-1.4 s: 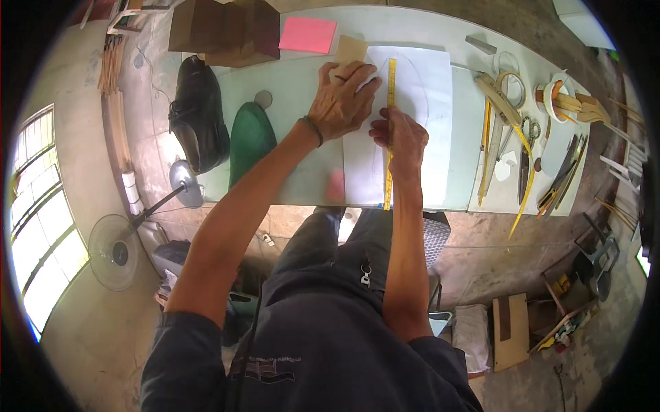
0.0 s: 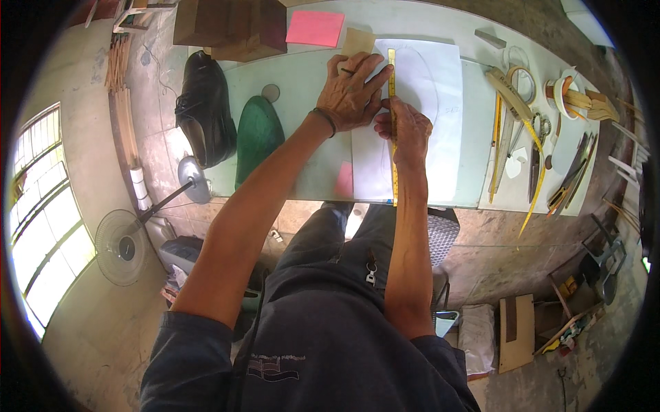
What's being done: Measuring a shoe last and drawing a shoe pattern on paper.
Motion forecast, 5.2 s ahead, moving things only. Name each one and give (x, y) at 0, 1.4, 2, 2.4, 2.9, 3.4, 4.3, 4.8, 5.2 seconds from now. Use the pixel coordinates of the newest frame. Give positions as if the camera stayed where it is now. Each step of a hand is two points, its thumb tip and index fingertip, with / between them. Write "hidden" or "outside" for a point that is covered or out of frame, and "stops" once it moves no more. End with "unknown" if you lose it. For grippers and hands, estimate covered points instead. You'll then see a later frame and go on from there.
yellow measuring tape: (393, 129) (392, 139) (395, 165) (393, 169) stops
right hand: (396, 97)/(383, 104) (397, 162)/(385, 168) (395, 209)/(387, 213) (391, 208)/(384, 212) stops

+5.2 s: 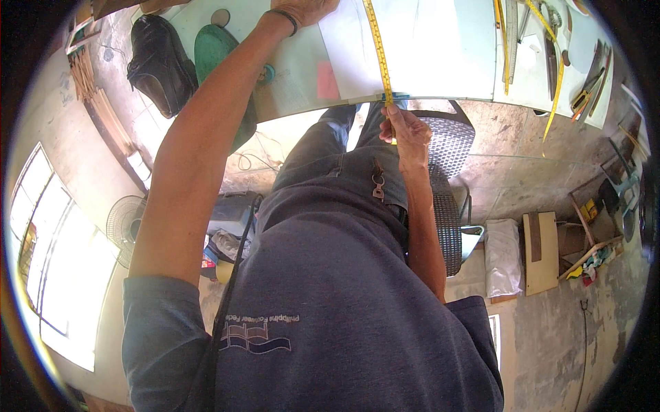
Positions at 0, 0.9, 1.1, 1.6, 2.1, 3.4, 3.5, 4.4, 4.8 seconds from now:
yellow measuring tape: (384, 68) (384, 70) (382, 63) (392, 36) (392, 9) (302, 141) (300, 142) (341, 150) (339, 153)
green shoe last: (214, 54) (214, 54) (214, 54) (214, 54) (222, 65) (332, 156) (333, 154) (330, 160) (330, 161)
left hand: outside outside outside (289, 39)/(243, 8) (241, 67)/(195, 49) (305, 148)/(304, 137) (307, 143)/(304, 136) (316, 148)/(312, 137) (320, 148)/(302, 143)
right hand: (390, 107)/(383, 112) (391, 107)/(384, 114) (390, 104)/(382, 110) (414, 101)/(405, 94) (414, 80)/(407, 74) (313, 150)/(322, 147) (316, 148)/(326, 144) (352, 153)/(348, 143) (351, 157)/(353, 149)

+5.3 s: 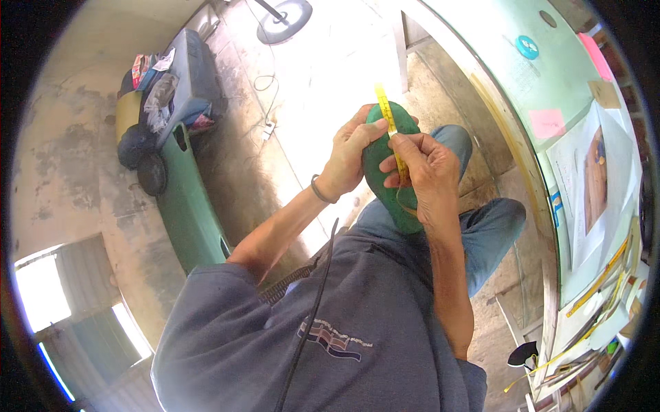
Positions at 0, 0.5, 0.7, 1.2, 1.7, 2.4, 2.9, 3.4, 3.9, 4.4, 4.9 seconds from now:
yellow measuring tape: (398, 154) (398, 169) (397, 174) (402, 172) (405, 175) (399, 173) (394, 173) (406, 179) (400, 171) (397, 155) (387, 150)
green shoe last: (386, 167) (402, 135) (407, 178) (410, 177) (409, 176) (404, 173) (402, 176) (414, 179) (408, 170) (408, 160) (388, 166)
small round blue tin: (527, 47) (527, 47) (527, 47) (527, 47) (527, 47) (527, 47) (527, 47) (527, 47) (581, 127) (566, 145) (566, 145)
white paper with sole outline: (610, 185) (610, 185) (610, 185) (600, 178) (608, 176) (596, 179) stops
left hand: (380, 118)/(397, 112) (392, 121)/(396, 121) (370, 117)/(388, 116) (375, 114)/(394, 118) (376, 114)/(396, 120) (374, 118)/(392, 120) (366, 117)/(384, 117) (387, 127)/(402, 127) (378, 115)/(396, 120) (382, 115)/(398, 119) (377, 121)/(395, 127)
right hand: (396, 136)/(391, 148) (398, 153)/(402, 159) (515, 204)/(528, 187) (607, 226)/(617, 241) (585, 226)/(598, 231) (586, 69)/(605, 89) (605, 93)/(616, 105) (579, 90)/(579, 75) (578, 134)/(589, 131) (405, 180)/(427, 161) (391, 164)/(386, 172)

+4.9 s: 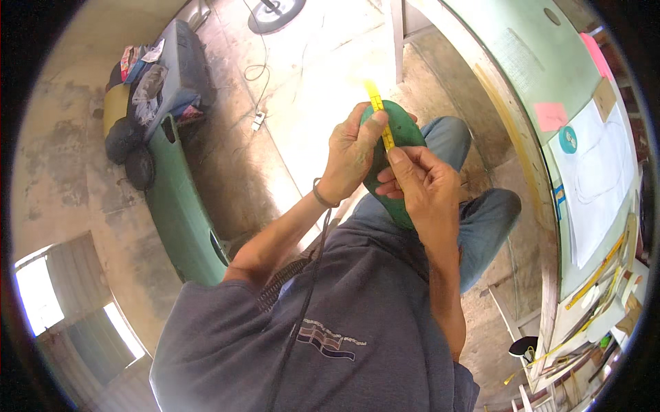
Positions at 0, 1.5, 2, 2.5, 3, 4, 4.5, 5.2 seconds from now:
yellow measuring tape: (388, 139) (388, 138) (387, 138) (380, 155) (379, 156) (379, 149) stops
green shoe last: (392, 154) (392, 155) (391, 153) (369, 145) (367, 144) (375, 144) stops
left hand: (379, 108)/(396, 116) (373, 102)/(395, 113) (366, 98)/(384, 106) (327, 87)/(345, 90) (326, 86)/(344, 90) (334, 90)/(349, 95) stops
right hand: (393, 153)/(386, 162) (395, 148)/(387, 156) (397, 152)/(390, 161) (428, 216)/(422, 222) (425, 216)/(419, 221) (420, 213)/(416, 217) stops

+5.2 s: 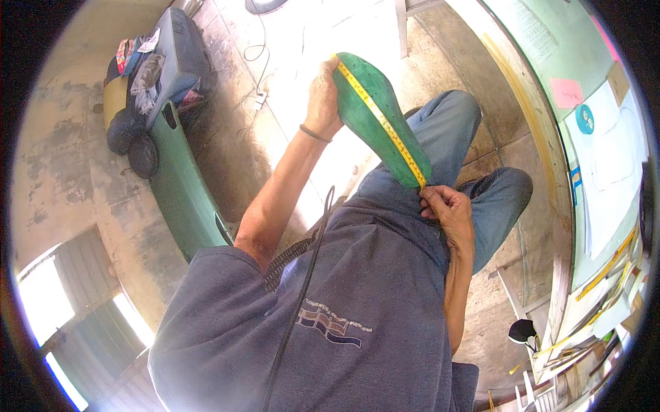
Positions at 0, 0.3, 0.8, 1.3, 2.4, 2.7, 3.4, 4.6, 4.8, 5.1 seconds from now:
yellow measuring tape: (383, 121) (385, 125) (387, 122) (374, 100) (563, 314) (560, 317) (580, 353) hidden hidden hidden
green shoe last: (379, 117) (379, 117) (385, 117) (384, 118) (625, 151) (618, 145) (616, 142) (620, 148) stops
left hand: (332, 60)/(348, 63) (333, 59)/(349, 63) (341, 55)/(358, 61) (344, 82)/(363, 71) (632, 162)/(625, 141) (627, 154)/(620, 138) (626, 148)/(619, 120) unknown
right hand: (426, 189)/(421, 194) (435, 200)/(428, 205) (433, 204)/(439, 202) (376, 170)/(429, 109) (558, 297)/(545, 272) (561, 300)/(546, 274) (616, 331)/(598, 292) (630, 283)/(630, 280) (617, 261)/(615, 263) (617, 266)/(616, 266)

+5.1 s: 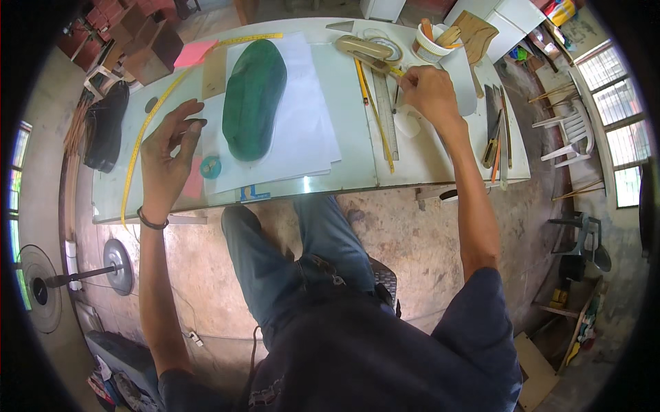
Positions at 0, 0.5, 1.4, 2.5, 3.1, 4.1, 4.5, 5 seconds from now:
yellow pencil: (361, 81) (361, 81) (369, 73) (207, 177) (211, 173) (211, 169) (217, 158) (216, 162)
left hand: (196, 130)/(199, 108) (206, 107)/(208, 86) (226, 128)/(232, 113) (217, 120)/(219, 106) stops
right hand: (401, 83)/(404, 83) (378, 97)/(385, 90) (394, 88)/(395, 85) (230, 147)/(237, 136) (231, 136)/(239, 130) (229, 128)/(240, 123) (229, 126)/(239, 119) (224, 128)/(233, 121)

